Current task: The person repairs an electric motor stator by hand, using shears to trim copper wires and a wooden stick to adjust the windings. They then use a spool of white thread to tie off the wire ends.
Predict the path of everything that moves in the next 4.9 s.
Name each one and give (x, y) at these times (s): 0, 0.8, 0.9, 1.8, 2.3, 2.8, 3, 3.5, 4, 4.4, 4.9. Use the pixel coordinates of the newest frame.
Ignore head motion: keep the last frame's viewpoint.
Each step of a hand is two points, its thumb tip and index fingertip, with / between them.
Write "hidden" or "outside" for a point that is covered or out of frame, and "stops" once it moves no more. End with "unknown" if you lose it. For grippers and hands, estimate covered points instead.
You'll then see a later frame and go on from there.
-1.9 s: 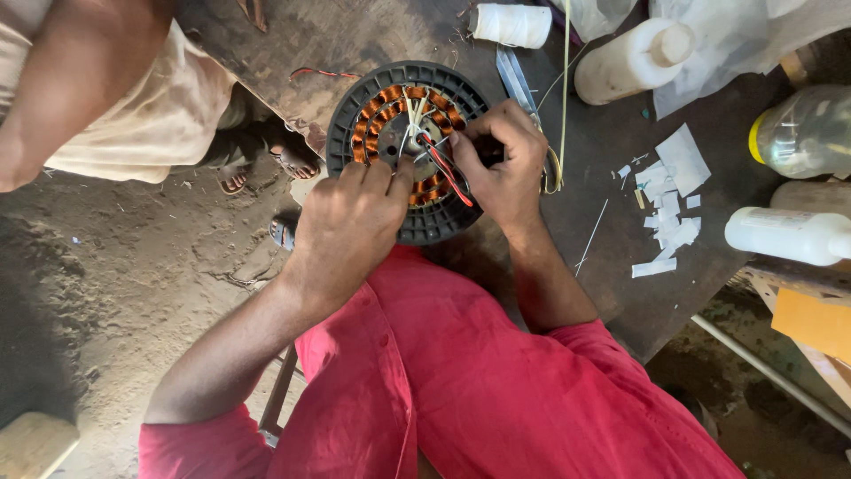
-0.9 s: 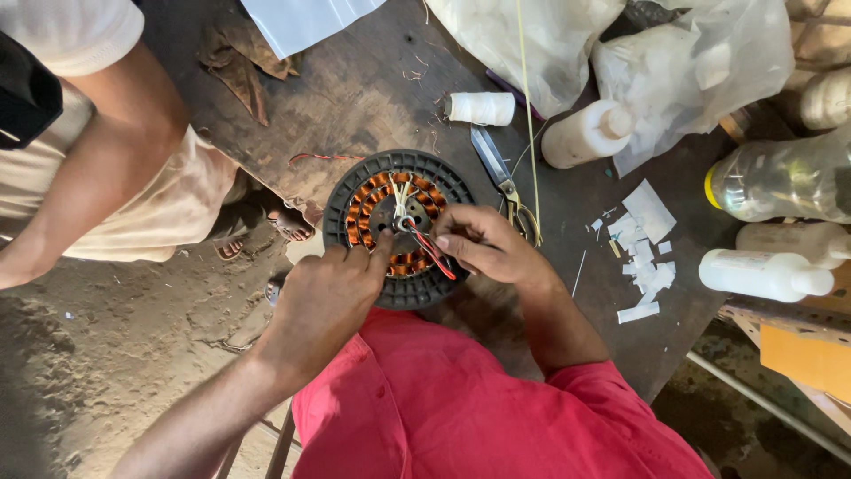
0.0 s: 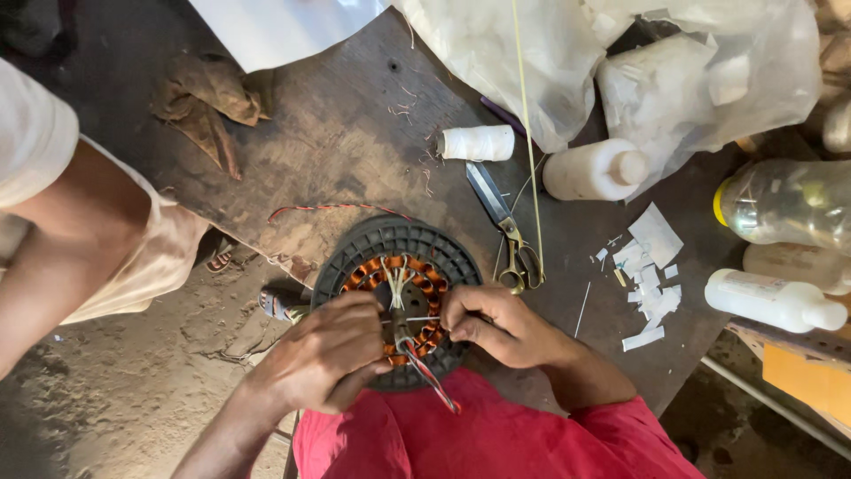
copper-wound motor stator with lead wires: (396, 306) (401, 327) (400, 324) (391, 329) (391, 332) (396, 343) (390, 338) (399, 335) (395, 335) (411, 339) (411, 339)
piece of white tying thread: (419, 319) (428, 322) (430, 321) (401, 334) (399, 344) (400, 339) (400, 337) (405, 350) (402, 350) (406, 346) (397, 337)
left hand: (380, 364)/(366, 363) (395, 327)/(387, 338) (390, 321)/(384, 332) (397, 347)/(394, 342) (395, 351)/(392, 344) (379, 361)/(382, 355) (393, 355)/(392, 349) (397, 358)/(401, 349) (394, 359)/(397, 351) (393, 355)/(397, 350) (346, 339)/(351, 336)
right hand: (453, 330)/(460, 332) (453, 327)/(458, 324) (453, 329)/(458, 326) (415, 381)/(416, 378) (408, 370)/(415, 373) (393, 331)/(383, 339) (398, 335)/(392, 342) (413, 370)/(420, 366) (413, 377)/(421, 372) (435, 357)/(432, 374) (467, 366)/(471, 371)

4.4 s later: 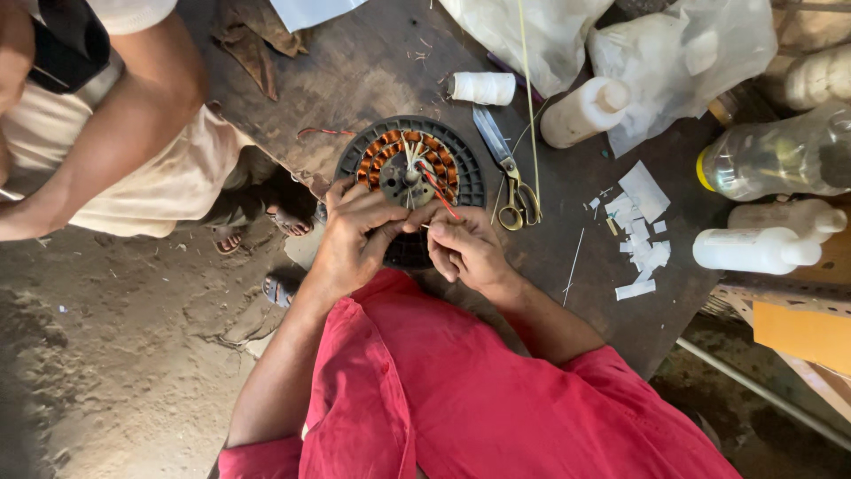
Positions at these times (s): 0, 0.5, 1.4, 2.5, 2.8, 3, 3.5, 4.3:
brass-handled shears: (509, 166) (509, 166) (509, 166) (546, 228) (619, 232) (542, 268) (512, 268) (456, 251)
copper-wound motor stator with lead wires: (407, 174) (407, 174) (407, 174) (421, 193) stops
piece of white tying thread: (414, 217) (407, 205) (446, 212) (441, 233) (439, 238) (438, 238) (426, 237) (427, 240)
left hand: (402, 227)/(406, 220) (361, 206)/(366, 199) (412, 255)/(403, 221) (417, 205)/(408, 201) (418, 211)/(408, 203) (415, 214)/(408, 197) (413, 215)/(406, 205) (424, 226)/(417, 212)
right hand: (439, 226)/(436, 248) (468, 230)/(472, 247) (491, 281)/(491, 281) (552, 262)/(561, 268) (686, 273)/(604, 250) (626, 287)/(588, 279) (578, 289)/(561, 308) (508, 292)/(494, 296)

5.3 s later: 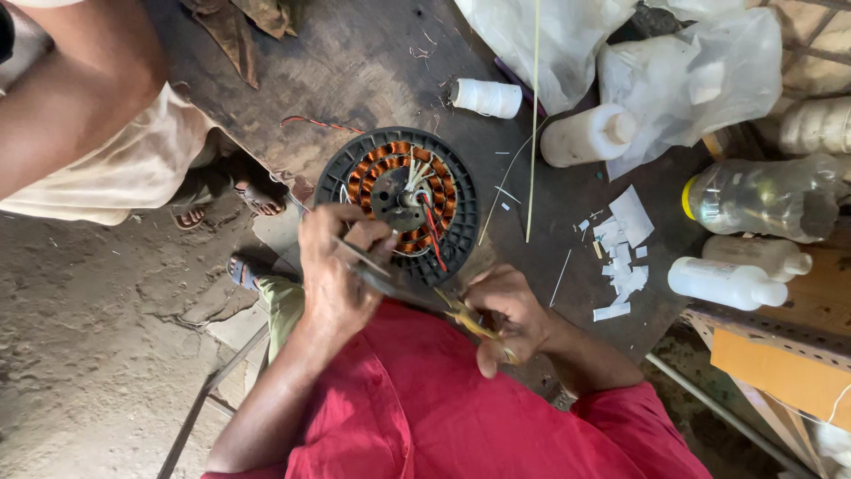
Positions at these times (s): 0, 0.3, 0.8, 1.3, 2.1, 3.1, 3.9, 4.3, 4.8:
brass-handled shears: (449, 306) (618, 294) (675, 265) (637, 254) (482, 290) (486, 291) (488, 254) (469, 305) (467, 302)
piece of white tying thread: (406, 251) (449, 232) (549, 211) stops
left hand: (397, 244)/(392, 233) (503, 290)/(518, 281) (458, 274)/(442, 276) (424, 208)/(435, 188) (446, 161)/(454, 140) (434, 163)/(435, 145) (440, 189)/(447, 171) (444, 181)/(453, 161) (447, 182)/(452, 159)
right hand: (494, 374)/(476, 322) (612, 365)/(565, 275) (684, 347)/(608, 279) (659, 338)/(580, 288) (552, 326)/(478, 338) (559, 326)/(481, 348) (507, 313)/(463, 290) (520, 359)/(465, 336) (518, 358)/(459, 333)

